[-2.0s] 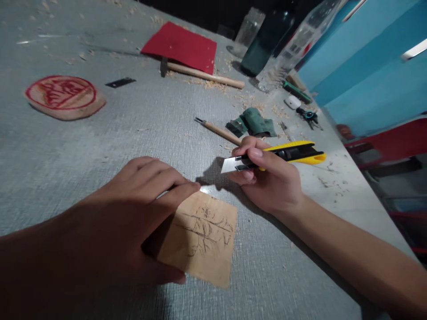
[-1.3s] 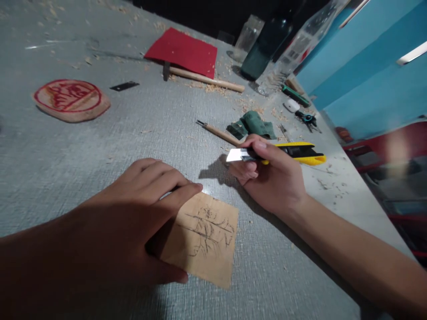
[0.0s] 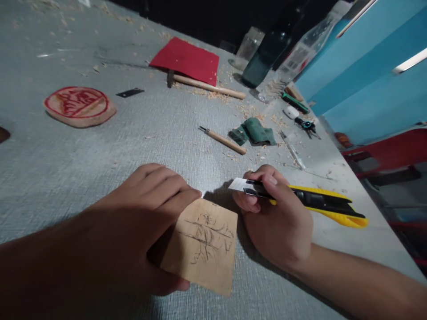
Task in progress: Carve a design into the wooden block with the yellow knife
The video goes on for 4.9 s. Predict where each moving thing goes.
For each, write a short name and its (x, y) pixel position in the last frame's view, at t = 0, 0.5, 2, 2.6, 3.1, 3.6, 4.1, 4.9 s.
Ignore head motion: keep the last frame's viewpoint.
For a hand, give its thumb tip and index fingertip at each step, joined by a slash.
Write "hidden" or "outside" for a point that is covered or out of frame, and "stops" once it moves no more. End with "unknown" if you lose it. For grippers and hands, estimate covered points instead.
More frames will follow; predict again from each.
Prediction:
yellow and black utility knife: (298, 197) (325, 145) (274, 248) (280, 264) (300, 248) (295, 255) (290, 242) (282, 247)
wooden block with drawn design: (200, 244) (199, 244) (199, 246) (200, 253) (197, 236) (200, 241) stops
left hand: (177, 254)/(196, 210) (179, 253)/(202, 203) (187, 284)/(198, 204) (182, 236)/(203, 201) (184, 265)/(193, 202) (186, 258)/(203, 196) (187, 283)/(198, 204) (187, 282)/(198, 204)
right hand: (261, 172)/(254, 185) (285, 123)/(290, 138) (203, 240)/(196, 231) (215, 238)/(207, 239) (235, 228)/(230, 237) (209, 240)/(207, 231) (206, 235)/(204, 226) (205, 237)/(198, 229)

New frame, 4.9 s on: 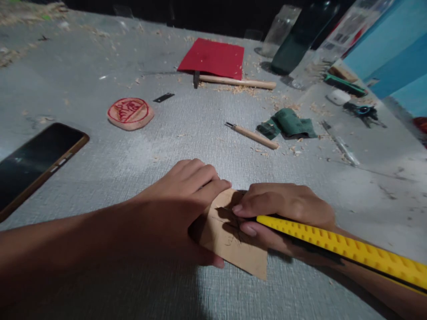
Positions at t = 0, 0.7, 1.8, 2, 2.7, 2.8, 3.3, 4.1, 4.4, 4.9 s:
yellow and black utility knife: (330, 243) (329, 240) (328, 240) (327, 230) (327, 276) (338, 255) (320, 242) (319, 250) (320, 255) (321, 250)
wooden block with drawn design: (232, 232) (231, 231) (231, 235) (231, 234) (235, 240) (234, 236) stops
left hand: (220, 268)/(228, 197) (220, 266)/(225, 201) (217, 268)/(225, 203) (219, 268)/(223, 204) (218, 275)/(228, 205) (218, 272)/(224, 206) (217, 267)/(221, 205) (218, 267)/(222, 205) (217, 267)/(225, 201) (219, 259)/(222, 202)
right hand: (238, 227)/(234, 217) (237, 234)/(235, 214) (249, 220)/(242, 219) (247, 217)/(242, 215) (257, 245)/(255, 241) (281, 230)/(274, 232) (241, 219)/(242, 219) (239, 219)/(236, 220) (247, 221)/(242, 230) (247, 223)/(243, 225)

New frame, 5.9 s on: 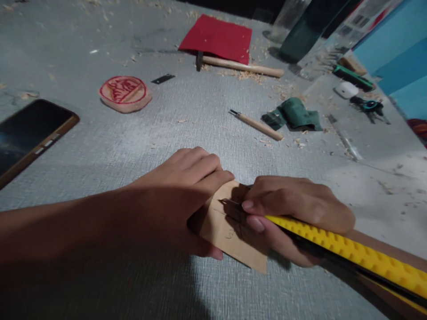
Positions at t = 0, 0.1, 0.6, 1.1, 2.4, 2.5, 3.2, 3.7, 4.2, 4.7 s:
left hand: (222, 238)/(230, 189) (220, 250)/(229, 192) (219, 256)/(227, 193) (218, 257)/(227, 194) (221, 248)/(229, 193) (220, 249)/(227, 194) (216, 257)/(225, 195) (216, 256)/(224, 194) (216, 259)/(224, 195) (216, 253)/(224, 195)
right hand: (248, 212)/(248, 219) (253, 210)/(254, 221) (241, 220)/(243, 217) (249, 222)/(249, 216) (253, 233)/(249, 225) (251, 228)/(248, 220) (255, 214)/(254, 221) (242, 215)/(239, 215) (254, 212)/(251, 218) (242, 213)/(237, 214)

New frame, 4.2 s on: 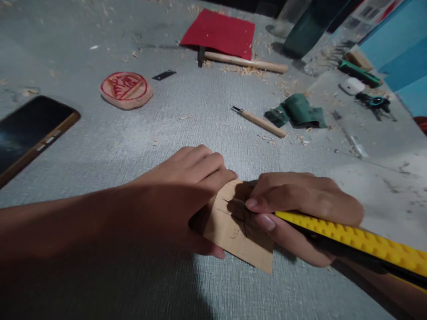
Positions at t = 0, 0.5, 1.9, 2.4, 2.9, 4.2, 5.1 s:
yellow and black utility knife: (337, 236) (334, 239) (337, 233) (334, 241) (335, 235) (334, 228) (331, 225)
left hand: (219, 257)/(226, 193) (218, 251)/(227, 193) (219, 247)/(226, 197) (217, 245)/(227, 195) (217, 246)/(226, 196) (217, 251)/(227, 196) (218, 249)/(226, 196)
right hand: (258, 210)/(255, 216) (245, 211)/(241, 212) (258, 214)/(255, 216) (248, 220)/(246, 216) (253, 210)/(250, 212) (257, 210)/(251, 213) (254, 212)/(249, 211)

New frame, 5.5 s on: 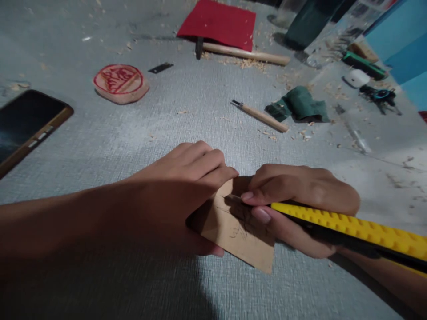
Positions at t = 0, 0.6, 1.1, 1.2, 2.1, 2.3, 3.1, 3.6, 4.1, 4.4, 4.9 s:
yellow and black utility knife: (334, 225) (335, 229) (330, 234) (331, 231) (334, 219) (339, 223) (339, 227) (327, 224) (330, 230) stops
right hand: (248, 208)/(243, 208) (251, 214)/(246, 208) (239, 219)/(237, 203) (244, 208)/(242, 204) (258, 199)/(254, 206) (263, 200)/(259, 208) (254, 207)/(250, 209) (257, 206)/(252, 214) (244, 215)/(240, 206) (248, 209)/(243, 206) (254, 210)/(247, 209)

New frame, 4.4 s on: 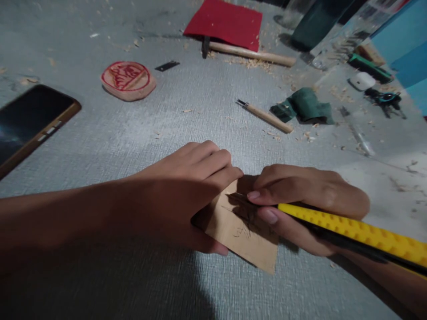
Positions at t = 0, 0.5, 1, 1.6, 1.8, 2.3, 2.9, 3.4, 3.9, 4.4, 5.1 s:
yellow and black utility knife: (337, 228) (337, 228) (337, 220) (335, 221) (332, 231) (335, 221) (340, 221) (331, 236) (338, 229) (330, 240) (339, 244)
left hand: (221, 248)/(228, 194) (221, 249)/(230, 192) (222, 249)/(231, 191) (221, 248)/(230, 192) (221, 249)/(230, 191) (222, 253)/(231, 192) (219, 254)/(226, 196) (220, 257)/(220, 198) (219, 249)/(220, 198) stops
right hand: (253, 208)/(249, 204) (259, 209)/(254, 207) (261, 201)/(259, 207) (258, 207)/(255, 202) (248, 212)/(245, 204) (255, 208)/(254, 209) (272, 204)/(274, 218) (245, 223)/(242, 215) (264, 208)/(260, 214) (251, 214)/(246, 214) (263, 217)/(261, 217)

